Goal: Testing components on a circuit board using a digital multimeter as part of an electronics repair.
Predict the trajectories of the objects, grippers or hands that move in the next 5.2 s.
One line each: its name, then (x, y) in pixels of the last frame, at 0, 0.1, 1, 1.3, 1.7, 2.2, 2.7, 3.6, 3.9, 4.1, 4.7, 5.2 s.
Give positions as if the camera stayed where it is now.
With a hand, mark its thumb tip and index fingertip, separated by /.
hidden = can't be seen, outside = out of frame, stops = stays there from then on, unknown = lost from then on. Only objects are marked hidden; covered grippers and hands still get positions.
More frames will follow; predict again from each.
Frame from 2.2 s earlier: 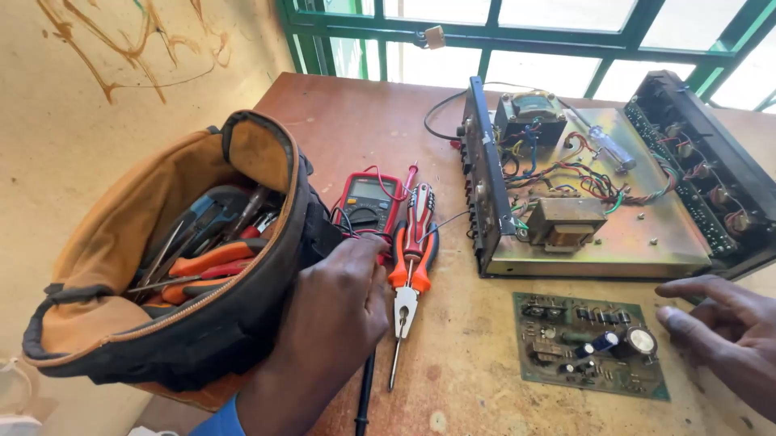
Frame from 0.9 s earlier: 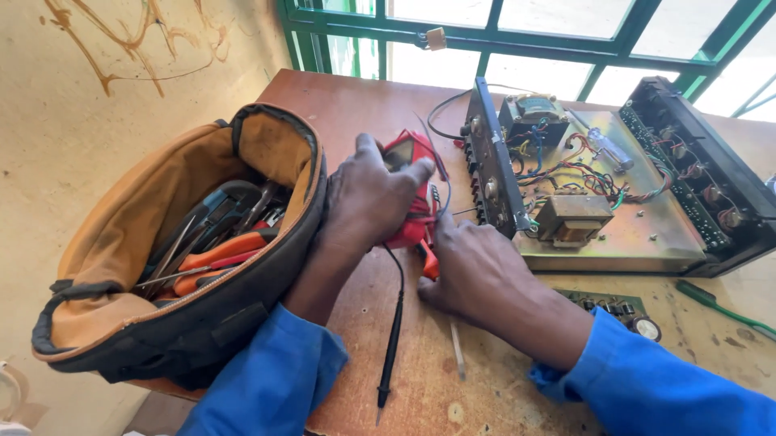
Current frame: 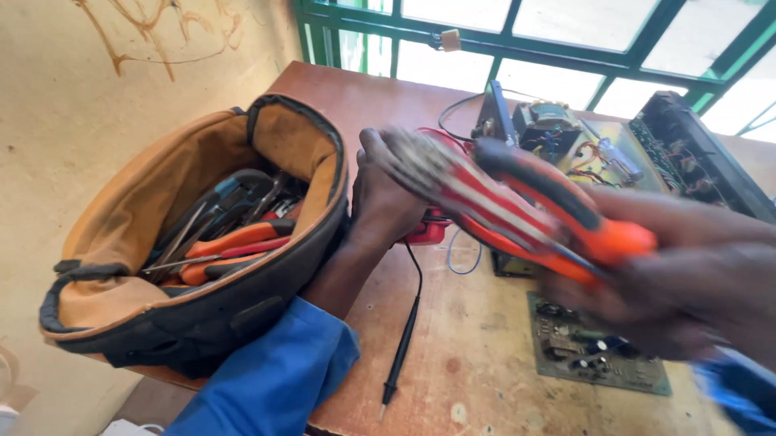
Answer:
red digital multimeter: (427, 218) (427, 232) (452, 208) (458, 205) (458, 189) (502, 193) (548, 163) (443, 188) (507, 155) (648, 81) (574, 147) (387, 146)
orange pliers and striped screwdriver bunch: (564, 236) (471, 193) (271, 128) (269, 130) (262, 181) stops
red test probe: hidden hidden (500, 199) (500, 199) (508, 224) (522, 272) (575, 254) (469, 296) stops
left hand: (455, 160)/(394, 150) (459, 166)/(399, 157) (485, 191)/(428, 171) (491, 189)/(431, 173) (482, 198)/(410, 172) (521, 241)/(490, 135) (517, 213)/(490, 117) (371, 141)/(412, 145) (384, 152)/(436, 153) (399, 151)/(439, 168) (494, 189)/(496, 128) (378, 139)/(390, 139)
right hand: (588, 292)/(495, 218) (504, 228)/(438, 187) (263, 168)/(290, 141) (198, 156)/(269, 165) (318, 180)/(323, 160) (497, 166)/(485, 149) (613, 150)/(579, 129) (420, 279)/(505, 149) (508, 186)/(543, 107) outside/(690, 14) (631, 52)/(538, 104) (428, 224)/(412, 248)

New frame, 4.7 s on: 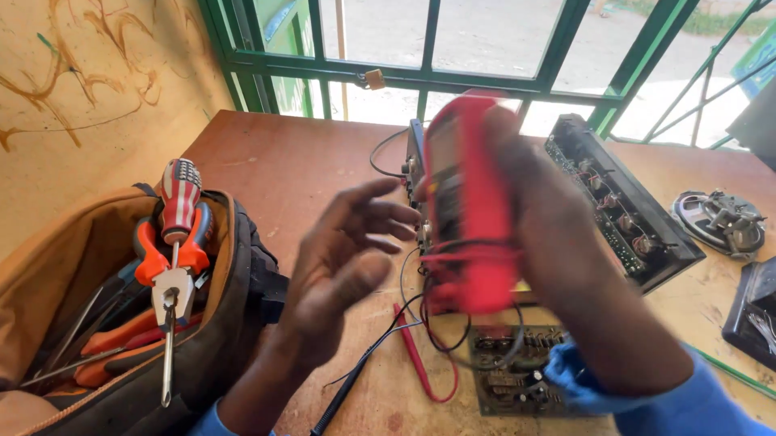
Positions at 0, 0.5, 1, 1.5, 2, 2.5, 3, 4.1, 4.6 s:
red digital multimeter: (469, 203) (293, 212) (283, 209) (308, 223) (307, 224) (304, 229) (350, 231) (356, 246) (319, 220)
red test probe: (410, 345) (410, 345) (410, 345) (410, 345) (410, 345) (539, 353) (667, 418) hidden hidden
black test probe: (337, 400) (337, 400) (337, 400) (337, 400) (337, 400) (463, 337) (488, 360) hidden hidden
left hand: (384, 264)/(397, 187) (284, 205)/(303, 199) (281, 186)/(284, 186) (349, 203)/(277, 205) (303, 192)/(299, 198) (307, 198)/(280, 206) (330, 204)/(349, 198) (358, 231)/(382, 252) (345, 209)/(325, 193)
right hand: (501, 115)/(441, 155) (340, 293)/(337, 311) (398, 378)/(436, 387) (470, 330)/(523, 360) (551, 317)/(604, 356) (667, 264)/(654, 262) (620, 262)/(618, 255) (385, 297)/(368, 251) (372, 276)/(382, 258)

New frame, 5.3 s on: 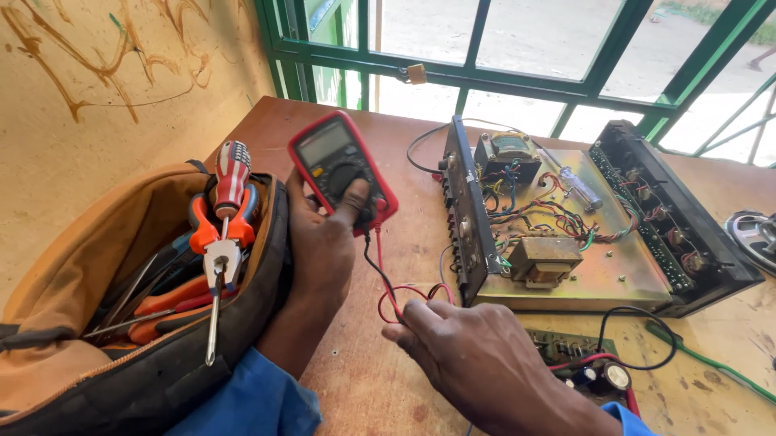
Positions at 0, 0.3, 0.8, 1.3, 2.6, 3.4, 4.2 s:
red digital multimeter: (343, 173) (355, 189) (382, 213) (372, 211) (385, 218) stops
red test probe: (632, 402) (632, 402) (632, 402) (632, 402) outside (562, 361) (667, 305)
black test probe: hidden hidden hidden (504, 365) (504, 365) (504, 365) (522, 330)
left hand: (363, 183)/(324, 152) (371, 193)/(343, 172) (375, 210)/(363, 191) (367, 212)/(363, 201) (514, 232)/(522, 237) (341, 199)/(353, 216) (491, 327)/(442, 282)
right hand: (390, 331)/(424, 333) (422, 321)/(457, 337) (406, 362)/(439, 358) unknown

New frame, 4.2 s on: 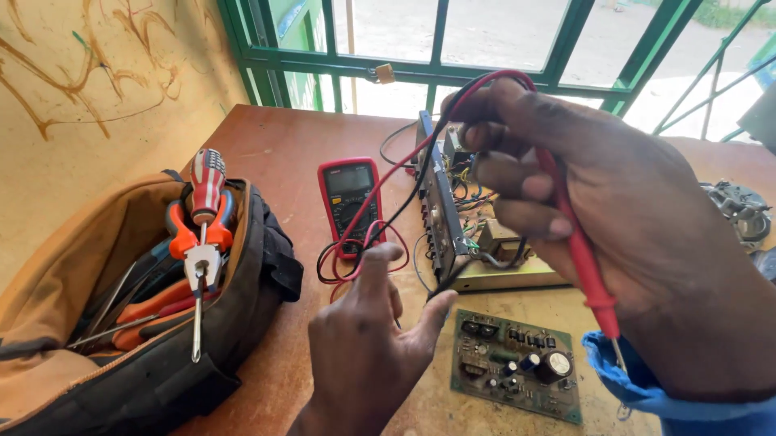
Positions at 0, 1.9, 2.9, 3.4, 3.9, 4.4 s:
red test probe: (582, 254) (526, 250) (496, 284) (603, 238) (683, 204) (652, 222)
black test probe: (449, 281) (471, 400) (489, 289) (575, 227) (637, 181) (613, 195)
left hand: (455, 300)/(407, 262) outside (420, 354)/(401, 345) (397, 255)/(384, 285) (300, 222)/(294, 201) (613, 210)/(586, 122)
right hand: (499, 91)/(464, 113) (520, 222)/(471, 199) (513, 299)/(506, 286) unknown

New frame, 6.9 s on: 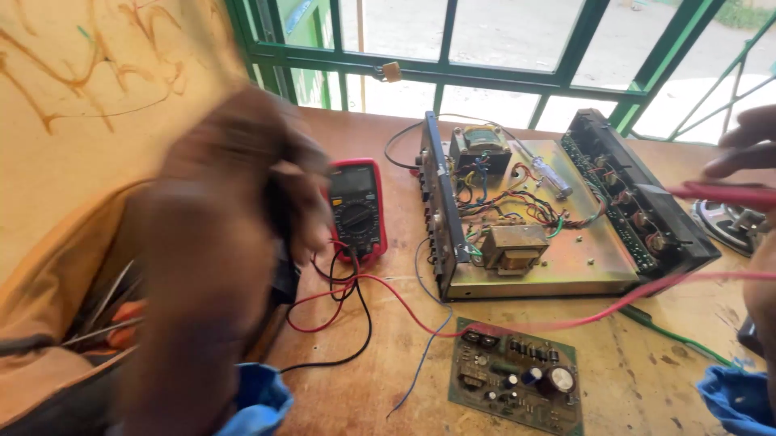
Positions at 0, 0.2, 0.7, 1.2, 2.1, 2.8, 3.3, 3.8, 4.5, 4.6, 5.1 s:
red test probe: (727, 194) (545, 165) (534, 267) (568, 354) (608, 340) (602, 359) (623, 368) (596, 390) (578, 359) stops
black test probe: (276, 194) (320, 171) (319, 196) (312, 193) (375, 240) (474, 309) (485, 416) (495, 416) (504, 359) stops
green circuit board: (514, 373) (514, 373) (514, 373) (512, 372) (526, 374) (514, 377) (518, 355) stops
left hand: (276, 99)/(304, 161) (340, 160)/(339, 167) (338, 196)/(338, 191) (336, 188)/(330, 184) (426, 215)/(435, 213) (472, 299)/(508, 274) (521, 392)/(534, 382) (519, 390)/(528, 383) (519, 369)/(505, 373) (517, 368)/(510, 370) (513, 372)/(514, 367)
right hand: (757, 225)/(726, 141) (641, 96)/(527, 165) (511, 272)/(487, 281) (545, 400)/(535, 363) (559, 382)/(593, 360) (553, 393)/(593, 379) (580, 354)/(556, 337) (553, 395)/(546, 372) (552, 367)/(533, 358) stops

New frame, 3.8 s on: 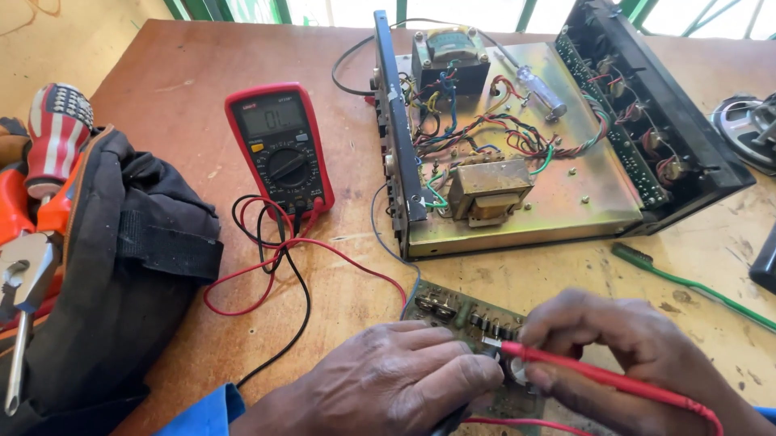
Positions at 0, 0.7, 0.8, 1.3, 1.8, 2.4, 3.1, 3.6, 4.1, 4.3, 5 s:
red test probe: (582, 369) (562, 318) (563, 319) (560, 321) (550, 302) (552, 289) (576, 300) (558, 317) (553, 311) (554, 310) (574, 288)
black test probe: (451, 420) (468, 338) (468, 337) (469, 334) (454, 350) (435, 371) (439, 355) (450, 324) (450, 319) (450, 319) (462, 347)
left hand: (483, 385)/(496, 373) (487, 351)/(470, 354) (483, 350)/(475, 350) (479, 354)/(480, 347) (478, 342)/(488, 328) (480, 344)/(488, 328) (483, 340)/(491, 318) (485, 324)/(490, 307) (487, 325)/(493, 313) (483, 326)/(493, 312) (494, 349)/(496, 335)
right hand: (528, 375)/(521, 347) (531, 330)/(510, 318) (532, 332)/(509, 318) (528, 334)/(506, 314) (524, 311)/(506, 300) (526, 296)/(505, 288) (546, 311)/(526, 297) (523, 328)/(502, 312) (522, 325)/(499, 309) (523, 321)/(501, 311) (550, 298)/(531, 295)

